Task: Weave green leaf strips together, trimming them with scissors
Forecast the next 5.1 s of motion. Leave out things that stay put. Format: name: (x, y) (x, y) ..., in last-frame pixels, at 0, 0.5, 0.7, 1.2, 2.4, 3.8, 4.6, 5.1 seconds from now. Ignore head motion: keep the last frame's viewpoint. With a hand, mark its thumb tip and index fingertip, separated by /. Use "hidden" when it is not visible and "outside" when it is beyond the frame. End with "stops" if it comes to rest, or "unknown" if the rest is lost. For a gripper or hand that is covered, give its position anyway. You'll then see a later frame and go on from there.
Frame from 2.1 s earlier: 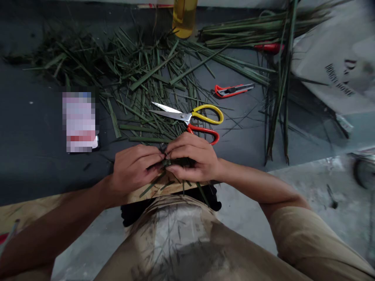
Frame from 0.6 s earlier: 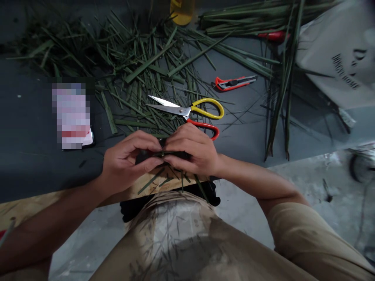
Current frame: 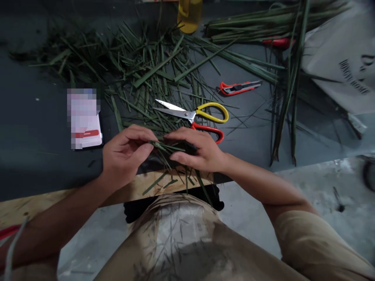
small woven green leaf piece: (165, 148) (165, 143) (165, 145) (166, 140) (167, 139) (167, 141) (165, 140) (161, 131)
left hand: (154, 145)/(153, 141) (155, 143)/(153, 137) (155, 148)/(153, 144) (146, 137)/(153, 136) (156, 140)/(160, 133) (156, 146)/(155, 134) (157, 144)/(156, 138) (149, 128)/(145, 126)
right hand: (171, 162)/(162, 143) (171, 148)/(169, 149) (171, 151)/(170, 156) (174, 147)/(169, 144) (174, 146)/(170, 143) (174, 147)/(169, 146) (172, 147)/(167, 145) (172, 139)/(166, 128)

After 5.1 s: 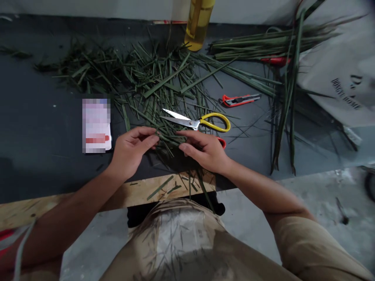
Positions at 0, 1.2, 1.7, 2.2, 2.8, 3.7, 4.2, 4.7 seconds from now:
small woven green leaf piece: (169, 140) (165, 129) (169, 127) (172, 127) (171, 132) hidden hidden hidden
left hand: (159, 137)/(155, 134) (148, 129)/(144, 126) (146, 124)/(147, 123) (156, 134)/(153, 129) (162, 142)/(161, 132) (164, 140)/(162, 136) (169, 153)/(176, 152) (163, 145)/(170, 143)
right hand: (180, 148)/(174, 137) (191, 127)/(190, 127) (202, 113)/(201, 121) (205, 112)/(203, 121) (199, 117)/(200, 125) (155, 82)/(146, 83) (211, 107)/(208, 103) (187, 129)/(184, 121)

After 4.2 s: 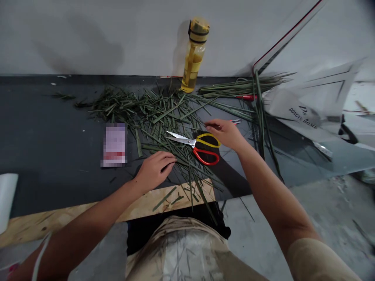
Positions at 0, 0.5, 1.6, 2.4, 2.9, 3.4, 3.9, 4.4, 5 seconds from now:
scissors with yellow and red handles: (193, 143) (195, 140) (209, 127) (206, 134) stops
bunch of long green leaves: (260, 119) (260, 119) (260, 119) (246, 117) (200, 128) (186, 140) (185, 142) (186, 146) (186, 149)
left hand: (173, 164)/(179, 163) (168, 157)/(174, 156) (167, 155)/(169, 149) (169, 158)/(171, 151) (168, 152)/(166, 143) (155, 139)/(153, 137) (165, 146)/(162, 141) (165, 145)/(164, 149) (168, 149)/(167, 148)
right hand: (205, 129)/(202, 126) (187, 146)/(185, 139) (205, 132)/(202, 125) (241, 121)/(245, 114) (211, 130)/(208, 129) (194, 149)/(197, 149) (192, 149)/(188, 139) (193, 146)/(187, 144) (186, 152)/(185, 151)

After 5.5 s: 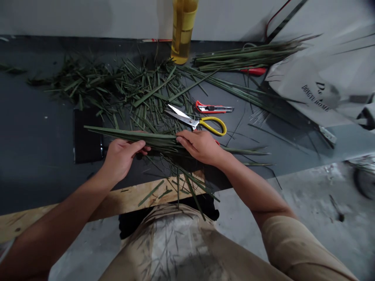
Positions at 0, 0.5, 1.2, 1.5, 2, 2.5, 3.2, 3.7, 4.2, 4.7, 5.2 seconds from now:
bunch of long green leaves: (170, 141) (171, 141) (171, 141) (169, 139) (167, 141) (168, 144) (168, 145) (171, 142) (169, 146) (168, 148) (167, 149)
left hand: (147, 143)/(147, 143) (149, 144)/(148, 149) (149, 144)/(149, 151) (146, 141)/(146, 135) (154, 147)/(149, 135) (156, 149)/(152, 140) (157, 151)/(155, 141) (153, 145)/(152, 143) (162, 151)/(159, 154) (161, 151)/(159, 153) (162, 153)/(159, 157)
right hand: (178, 139)/(175, 137) (180, 135)/(177, 133) (183, 132)/(174, 126) (179, 140)/(173, 132) (175, 146)/(170, 137) (174, 143)/(175, 142) (176, 141)/(176, 139) (178, 138)/(179, 136) (171, 145)/(172, 144) (170, 144)/(170, 144) (168, 146)/(167, 144)

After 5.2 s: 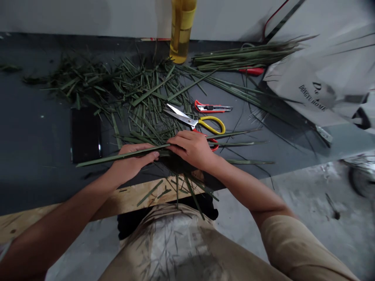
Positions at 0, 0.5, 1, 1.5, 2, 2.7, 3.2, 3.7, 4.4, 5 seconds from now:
bunch of long green leaves: (166, 148) (166, 148) (166, 148) (167, 147) (166, 149) (168, 145) (177, 131) (178, 131) (224, 95) (187, 125)
left hand: (160, 152)/(158, 156) (160, 153)/(158, 159) (161, 154)/(158, 160) (161, 155)/(160, 157) (161, 153)/(162, 157) (160, 152)/(157, 158) (164, 159)/(159, 166) (158, 152)/(159, 154) (159, 156)/(160, 157) (146, 137)/(152, 151)
right hand: (167, 146)/(166, 144) (168, 145)/(167, 143) (169, 144)/(167, 143) (170, 142)/(167, 141) (167, 151)/(163, 144) (168, 141)/(167, 141) (177, 129)/(176, 129) (181, 127)/(179, 128) (219, 99)/(215, 97) (186, 127)/(180, 123)

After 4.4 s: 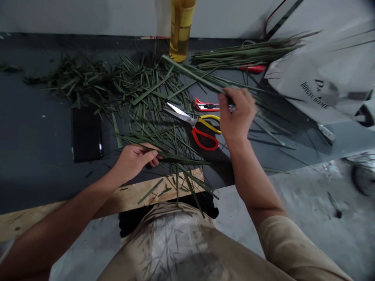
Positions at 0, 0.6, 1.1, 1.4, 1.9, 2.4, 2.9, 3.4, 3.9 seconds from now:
bunch of long green leaves: (224, 93) (186, 124) (180, 133) (172, 141) (168, 144) (165, 150) stops
left hand: (159, 155)/(160, 156) (145, 137)/(152, 150) (140, 129)/(149, 162) (157, 147)/(159, 149) (151, 139)/(149, 151) (156, 152)/(156, 153) (162, 155)/(161, 161) stops
right hand: (219, 97)/(214, 95) (186, 126)/(180, 121) (189, 132)/(175, 129) (177, 139)/(169, 133) (178, 145)/(168, 138) (174, 146)/(166, 142) (170, 148)/(163, 145) (172, 144)/(163, 145) (171, 144)/(162, 145)

